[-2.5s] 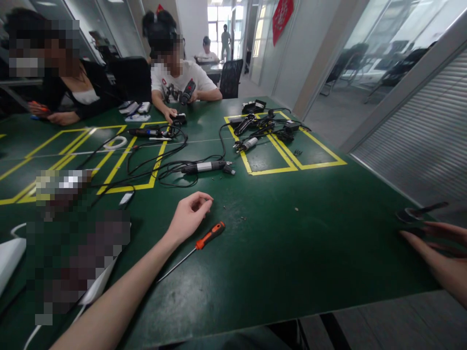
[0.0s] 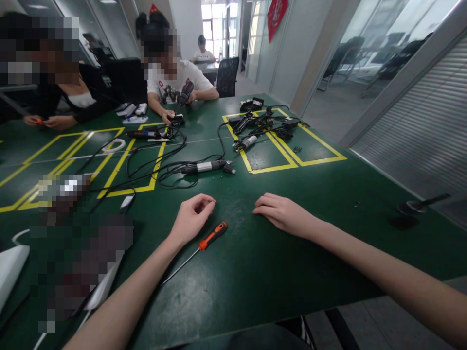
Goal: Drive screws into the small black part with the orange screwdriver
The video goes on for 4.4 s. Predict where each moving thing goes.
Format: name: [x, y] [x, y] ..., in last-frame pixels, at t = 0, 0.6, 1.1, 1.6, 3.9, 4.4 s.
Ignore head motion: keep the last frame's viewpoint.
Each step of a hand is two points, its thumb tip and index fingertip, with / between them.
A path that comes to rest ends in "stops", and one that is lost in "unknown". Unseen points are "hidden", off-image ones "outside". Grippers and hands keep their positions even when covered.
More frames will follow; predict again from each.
small black part with flat arm: [414, 206] [414, 206] [414, 206] [415, 205] [414, 203] [432, 198]
right hand: [262, 210]/[253, 215] [347, 201]/[333, 199] [390, 222]/[395, 219] [422, 201]/[423, 189] [391, 196]/[423, 199] [352, 199]/[352, 201]

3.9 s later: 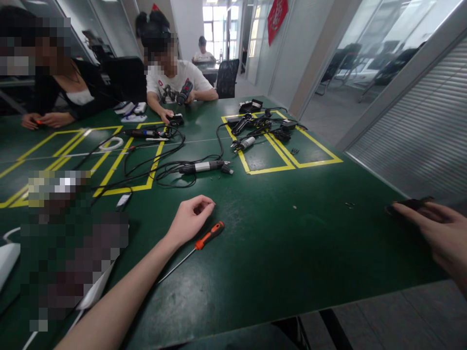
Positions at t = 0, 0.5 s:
small black part with flat arm: [406, 205] [423, 201]
right hand: [384, 199]/[415, 202] [347, 200]/[347, 203]

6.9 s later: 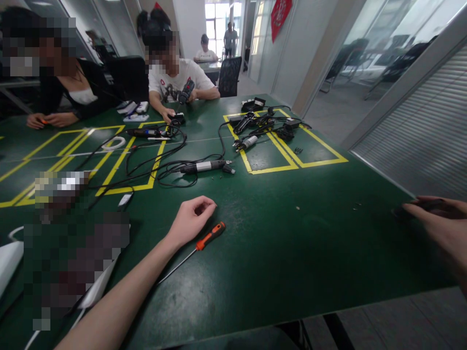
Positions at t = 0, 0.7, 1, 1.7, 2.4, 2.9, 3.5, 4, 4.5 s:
small black part with flat arm: [413, 208] [409, 209] [417, 207] [417, 207] [417, 207] [408, 211] stops
right hand: [396, 201]/[416, 204] [405, 203]/[439, 182] [358, 214]/[351, 211] [359, 213]/[354, 213] unknown

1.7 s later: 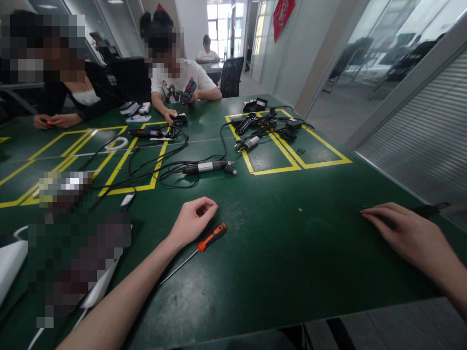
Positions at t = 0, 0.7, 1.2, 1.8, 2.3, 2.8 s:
small black part with flat arm: [423, 210] [423, 210] [414, 213] stops

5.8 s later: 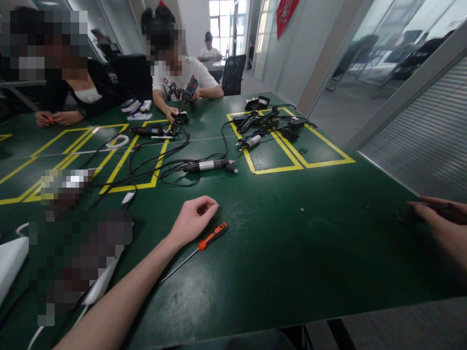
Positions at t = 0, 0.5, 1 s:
right hand: [408, 205]/[419, 208] [400, 210]/[415, 207] unknown

